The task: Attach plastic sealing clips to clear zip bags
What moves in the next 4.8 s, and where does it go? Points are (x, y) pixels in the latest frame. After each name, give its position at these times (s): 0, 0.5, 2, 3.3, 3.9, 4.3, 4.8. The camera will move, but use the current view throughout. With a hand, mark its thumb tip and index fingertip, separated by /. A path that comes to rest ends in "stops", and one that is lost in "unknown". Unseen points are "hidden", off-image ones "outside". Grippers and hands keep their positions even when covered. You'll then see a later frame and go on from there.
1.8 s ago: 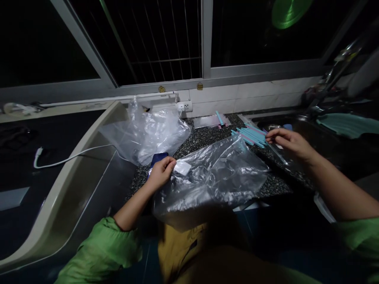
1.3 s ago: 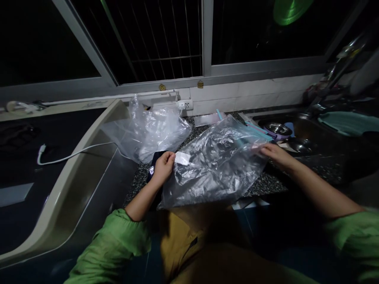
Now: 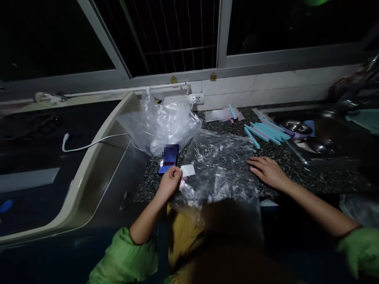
clear plastic zip bag with white label: (220, 177) (226, 183) (256, 166) (235, 145) (218, 156) (217, 161) (216, 166)
left hand: (182, 170)/(181, 175) (189, 181)/(191, 176) (208, 168)/(204, 159) (193, 139)/(191, 126) (196, 182)/(199, 171) (194, 185)/(197, 172) (205, 202)/(211, 190)
right hand: (250, 168)/(246, 162) (251, 172)/(245, 168) (280, 135)/(281, 138) (275, 111)/(275, 113) (265, 164)/(261, 164) (256, 173)/(252, 169) (229, 193)/(223, 180)

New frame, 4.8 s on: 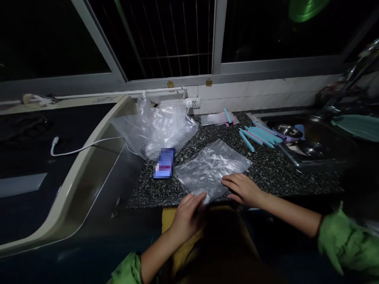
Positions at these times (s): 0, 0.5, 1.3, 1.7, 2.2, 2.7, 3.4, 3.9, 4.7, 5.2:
clear plastic zip bag with white label: (213, 169) (220, 177) (215, 188) (209, 162) (210, 165) (209, 166) (211, 167) (211, 168) (208, 164) (203, 161)
left hand: (202, 207)/(208, 194) (193, 215)/(193, 196) (197, 189)/(202, 187) (194, 174)/(191, 184) (192, 175)/(188, 180) (189, 175)/(186, 170) (209, 172)/(209, 161) (208, 171)/(208, 161) (191, 175)/(196, 176) (187, 165)/(189, 166)
right hand: (226, 196)/(220, 184) (242, 186)/(235, 188) (238, 182)/(233, 182) (233, 170)/(238, 177) (249, 160)/(257, 165) (272, 145)/(279, 150) (219, 164)/(215, 160) (229, 181)/(223, 169) (230, 170)/(226, 170) (221, 152)/(227, 157)

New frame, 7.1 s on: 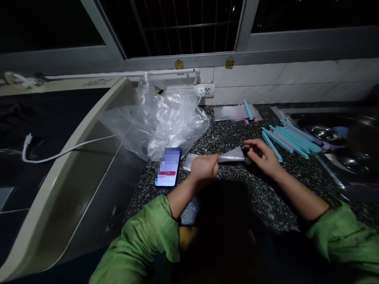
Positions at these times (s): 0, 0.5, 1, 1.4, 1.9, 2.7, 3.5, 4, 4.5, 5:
clear plastic zip bag with white label: (216, 159) (220, 166) (209, 190) (206, 191) (211, 189) (230, 176) (215, 174) (213, 176) (212, 177) (212, 179)
left hand: (216, 163)/(219, 158) (221, 163)/(220, 159) (222, 158)/(218, 162) (204, 152)/(195, 146) (226, 166)/(222, 172) (232, 179)/(225, 181) (218, 157)/(214, 160) (212, 153)/(210, 155) stops
right hand: (244, 152)/(242, 145) (241, 149)/(238, 145) (227, 162)/(230, 165) (223, 163)/(228, 167) (226, 159)/(228, 161) (240, 143)/(243, 148) (222, 163)/(220, 163) (215, 174)/(217, 177) (268, 145)/(276, 146) (270, 151)/(277, 153)

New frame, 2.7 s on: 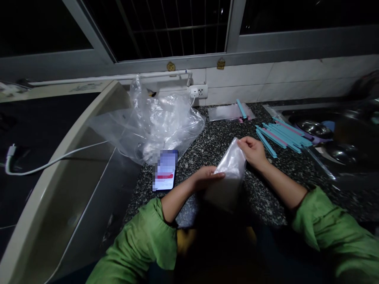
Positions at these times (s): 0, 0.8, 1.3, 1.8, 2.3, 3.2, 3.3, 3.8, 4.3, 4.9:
clear plastic zip bag with white label: (227, 175) (213, 174) (211, 176) (210, 178) (210, 179) (208, 180) (208, 180) (208, 183) (208, 188) (208, 187)
light blue sealing clip: (266, 143) (266, 143) (266, 143) (265, 142) (265, 143) (235, 144) (231, 144) (221, 150) (215, 156) (214, 157)
left hand: (229, 178)/(223, 181) (215, 157)/(211, 160) (209, 153)/(207, 156) (209, 153)/(206, 156) (209, 154)/(206, 158) (210, 156)/(207, 157) (210, 156)/(208, 157) (213, 159)/(212, 160) (215, 161)/(213, 163) (218, 163)/(216, 165)
right hand: (235, 141)/(238, 146) (219, 162)/(217, 162) (213, 174)/(215, 176) (262, 142)/(270, 143) (265, 148)/(272, 150) (243, 150)/(246, 150) (240, 151)/(243, 151) (231, 157)/(234, 156) (226, 163)/(227, 160) (226, 164)/(226, 161)

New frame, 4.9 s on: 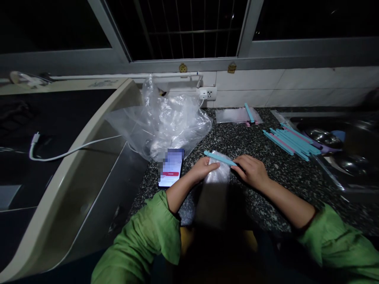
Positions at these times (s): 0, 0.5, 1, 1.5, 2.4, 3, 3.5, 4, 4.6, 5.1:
light blue sealing clip: (221, 159) (219, 160) (217, 159) (221, 158) (224, 159) (225, 159) (225, 159) (225, 156) (229, 154) (237, 155)
left hand: (224, 165)/(222, 167) (221, 158)/(217, 165) (221, 159)/(218, 165) (219, 162)/(217, 160) (213, 150)/(213, 161) (212, 151)/(213, 161) (211, 151)/(213, 162) (212, 149)/(212, 160) (212, 148)/(212, 160) (209, 147)/(209, 159)
right hand: (231, 166)/(232, 164) (229, 167)/(230, 163) (222, 164)/(222, 161) (227, 164)/(225, 162) (228, 161)/(227, 160) (229, 162)/(228, 160) (229, 162)/(229, 161) (230, 159)/(229, 157) (236, 155)/(234, 154) (243, 152)/(242, 150)

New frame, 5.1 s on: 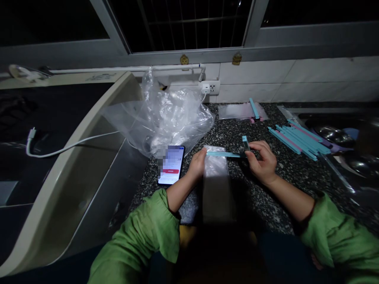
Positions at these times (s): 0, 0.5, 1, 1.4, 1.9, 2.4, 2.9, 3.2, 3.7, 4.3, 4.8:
clear plastic zip bag with white label: (217, 183) (217, 181) (216, 180) (215, 180) (214, 177) (205, 178) (211, 182) (209, 182) (208, 183) (205, 181) (208, 184)
light blue sealing clip: (239, 154) (247, 151) (247, 149) (247, 147) (246, 146) (235, 147) (241, 149) (242, 150) (239, 154) (240, 152) (237, 154)
left hand: (210, 144)/(210, 157) (207, 144)/(208, 155) (204, 143)/(207, 153) (202, 143)/(207, 151) (199, 141)/(205, 151) (191, 146)/(194, 156) (199, 148)/(205, 155) (198, 147)/(203, 156) (198, 146)/(203, 155) (210, 161)/(209, 158) (213, 158)/(213, 158)
right hand: (246, 150)/(245, 148) (256, 146)/(255, 144) (260, 144)/(260, 139) (264, 142)/(264, 139) (263, 140)/(263, 138) (246, 146)/(247, 143) (252, 144)/(253, 143) (248, 146)/(250, 143) (235, 156)/(236, 153) (238, 153)/(239, 153) (234, 154)/(236, 155)

